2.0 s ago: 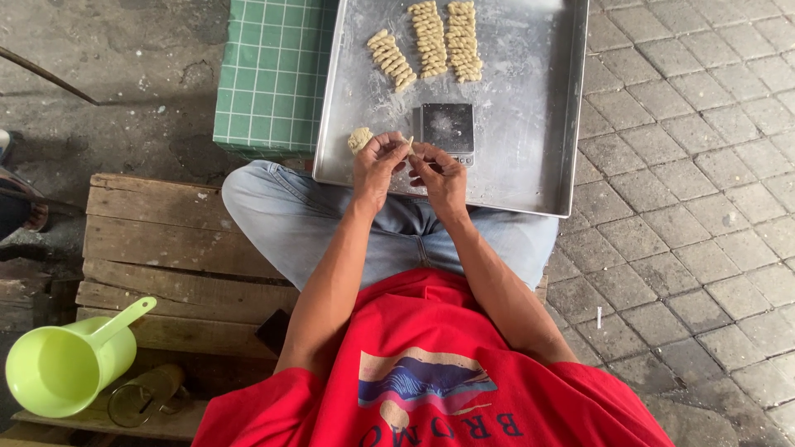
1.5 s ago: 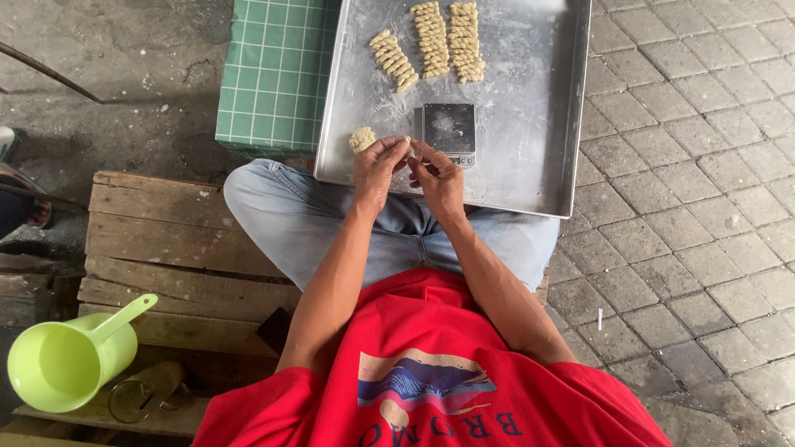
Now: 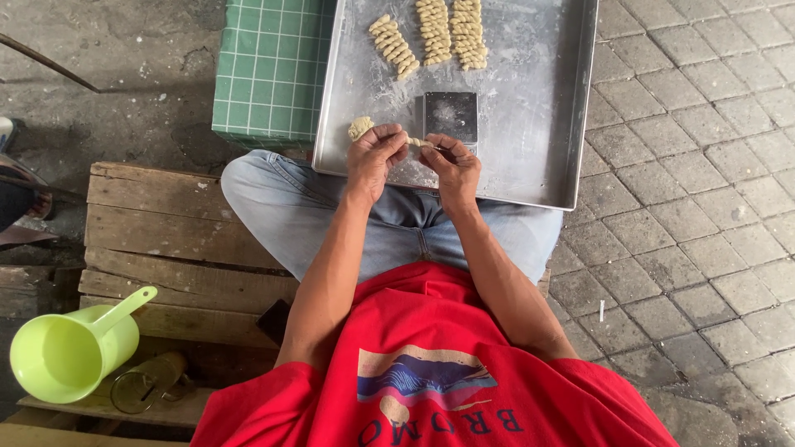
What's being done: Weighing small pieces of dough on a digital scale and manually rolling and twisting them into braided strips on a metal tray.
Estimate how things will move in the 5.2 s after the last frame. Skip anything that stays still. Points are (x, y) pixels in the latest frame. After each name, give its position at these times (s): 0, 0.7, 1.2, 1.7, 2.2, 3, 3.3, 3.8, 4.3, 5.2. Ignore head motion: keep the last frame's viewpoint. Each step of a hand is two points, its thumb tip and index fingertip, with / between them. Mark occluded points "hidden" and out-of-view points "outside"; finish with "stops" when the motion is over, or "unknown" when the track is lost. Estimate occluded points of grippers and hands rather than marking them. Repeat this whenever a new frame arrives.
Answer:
thin dough strip (twist): (419, 143) (423, 142) (459, 103) (414, 64) (409, 73) stops
lump of dough: (360, 128) (360, 128) (360, 128) (360, 128) (360, 128) (367, 129) (380, 138) (382, 145) (367, 128) (360, 120)
small piece of dough: hidden hidden hidden hidden hidden hidden hidden (397, 143) (437, 122) (459, 108)
left hand: (405, 135)/(400, 129) (410, 137)/(404, 131) (394, 122)/(393, 122) (378, 124)/(379, 123) (378, 127)/(379, 127) (376, 141)/(359, 113) (393, 148)/(383, 118) (382, 150)/(389, 129) (372, 144)/(373, 122) (368, 139)/(360, 108)
right hand: (423, 148)/(430, 138) (430, 148)/(437, 139) (461, 101)/(464, 92) (426, 64)/(419, 52) (415, 63)/(415, 64) (424, 142)/(428, 129) (386, 143)/(395, 126) (389, 146)/(393, 144) (438, 125)/(438, 118) (469, 110)/(472, 98)

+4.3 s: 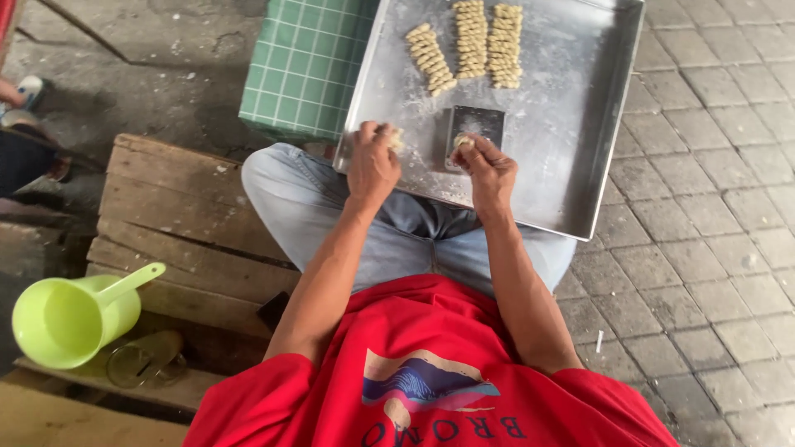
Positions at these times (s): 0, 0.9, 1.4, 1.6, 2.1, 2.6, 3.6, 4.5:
small piece of dough: (462, 142) (487, 130) (443, 150) (441, 150) (438, 153) (441, 157) stops
left hand: (395, 155)/(399, 133) (392, 150)/(387, 119) (443, 157)/(438, 135) (441, 158)/(438, 148) stops
right hand: (463, 145)/(464, 138) (496, 134)/(501, 123) (443, 152)/(451, 149) (438, 159)/(447, 154) stops

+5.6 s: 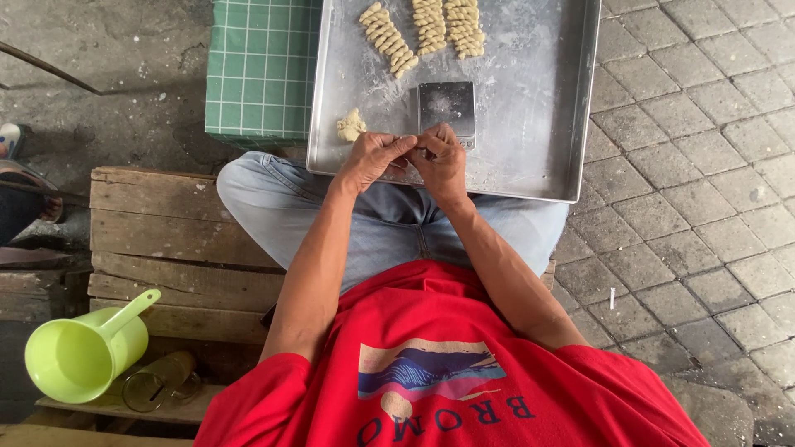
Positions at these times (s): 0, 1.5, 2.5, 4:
small piece of dough: (415, 142) (445, 90) hidden hidden
left hand: (417, 136)/(418, 148) (391, 116)/(408, 136) (416, 140)/(434, 162) (424, 114)/(447, 101)
right hand: (404, 146)/(411, 138) (443, 112)/(455, 88) (408, 147)/(413, 82) (449, 135)/(444, 56)

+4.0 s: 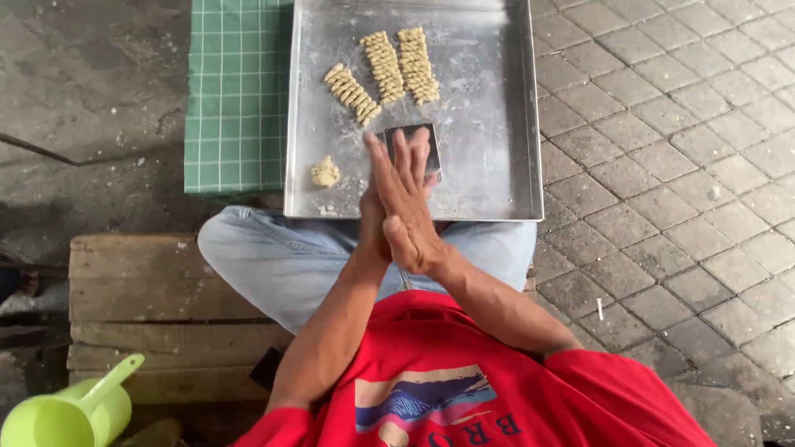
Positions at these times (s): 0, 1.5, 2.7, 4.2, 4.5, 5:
small piece of dough: hidden (386, 179) (384, 209) hidden hidden hidden
left hand: (389, 158)/(409, 144) (375, 181)/(375, 170) (374, 200)/(380, 202) (409, 176)/(389, 145) (411, 177)/(388, 145) (416, 174)/(385, 141)
right hand: (410, 176)/(398, 109) (386, 190)/(389, 169) (375, 217)/(380, 195) (478, 130)/(479, 107) (454, 111)/(474, 85) (451, 106)/(469, 79)

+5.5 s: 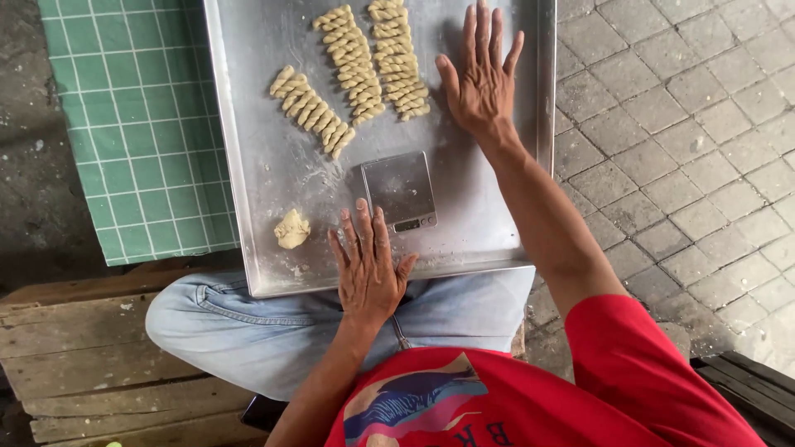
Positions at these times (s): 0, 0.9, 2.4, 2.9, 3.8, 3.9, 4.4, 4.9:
small piece of dough: hidden (472, 104) hidden (470, 121) (479, 130) (479, 133) (480, 148) (490, 127)
left hand: (418, 256)/(378, 210) (421, 261)/(384, 213) (419, 254)/(380, 206) (421, 221)/(386, 182) (463, 176)/(469, 132) (460, 165)/(470, 122) (461, 191)/(461, 149) (473, 133)/(472, 127)
right hand: (440, 61)/(474, 13) (463, 37)/(451, 1) (424, 49)/outside (504, 127)/(519, 80) (478, 168)/(486, 128) (482, 159)/(490, 118) (474, 191)/(486, 148) (504, 129)/(498, 126)

